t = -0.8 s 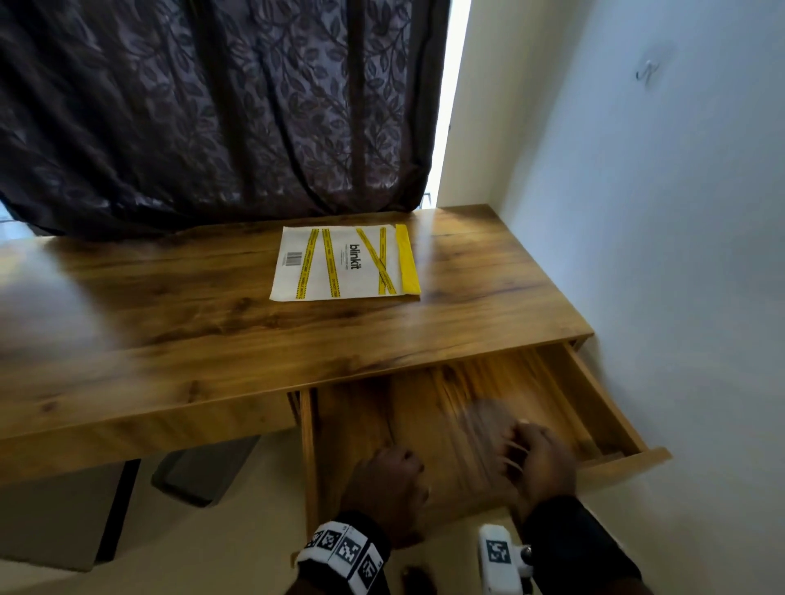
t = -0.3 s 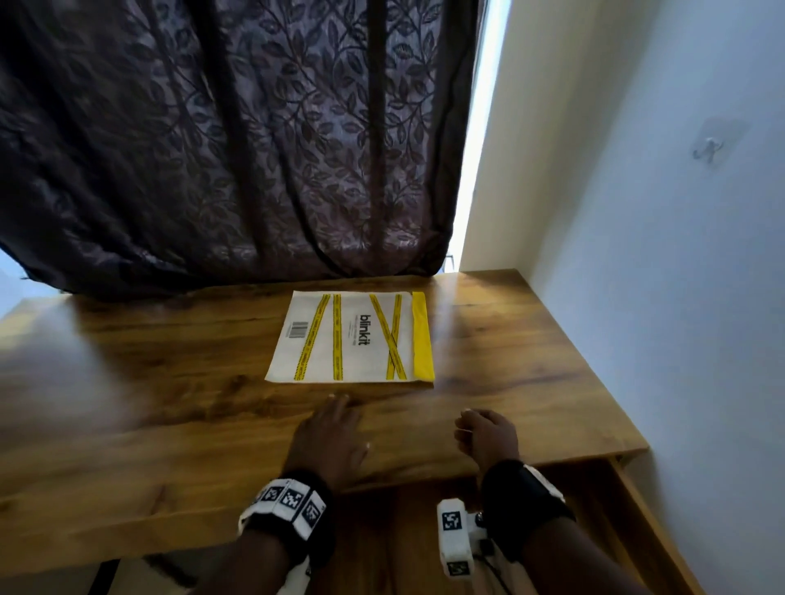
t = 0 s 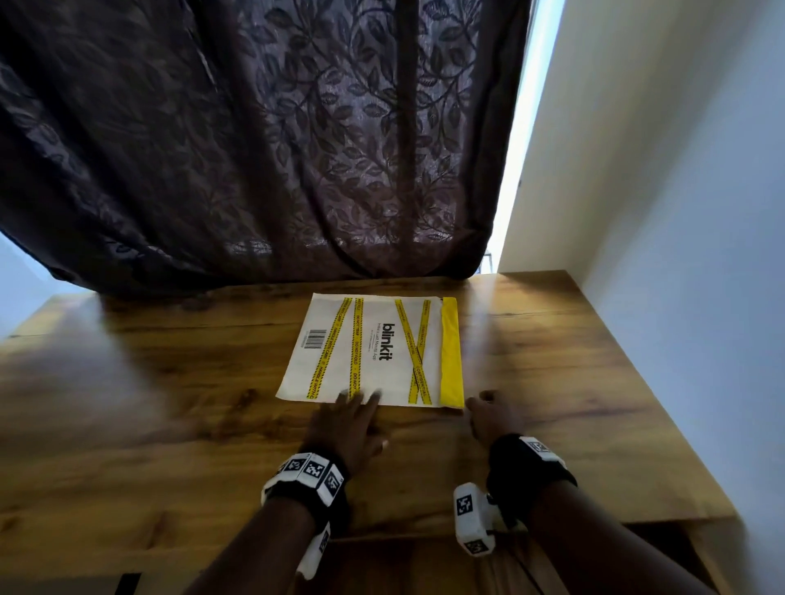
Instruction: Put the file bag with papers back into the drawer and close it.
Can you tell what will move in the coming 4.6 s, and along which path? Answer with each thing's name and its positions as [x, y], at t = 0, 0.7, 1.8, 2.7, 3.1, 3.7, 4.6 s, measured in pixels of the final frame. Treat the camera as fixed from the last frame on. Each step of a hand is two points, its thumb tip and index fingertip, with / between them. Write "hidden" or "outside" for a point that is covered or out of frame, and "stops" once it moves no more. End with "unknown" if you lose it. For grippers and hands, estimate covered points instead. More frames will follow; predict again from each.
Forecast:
white and yellow Blinkit file bag: [375, 351] [368, 407] outside outside outside outside hidden
wooden desk drawer: [497, 570] [497, 570] [497, 570] [497, 570] [497, 570] outside [476, 531]
left hand: [386, 441]/[375, 392] [361, 492]/[366, 452] outside outside outside outside [436, 585]/[428, 496]
right hand: [464, 399]/[471, 399] [438, 392]/[445, 405] outside outside outside outside [504, 559]/[487, 482]

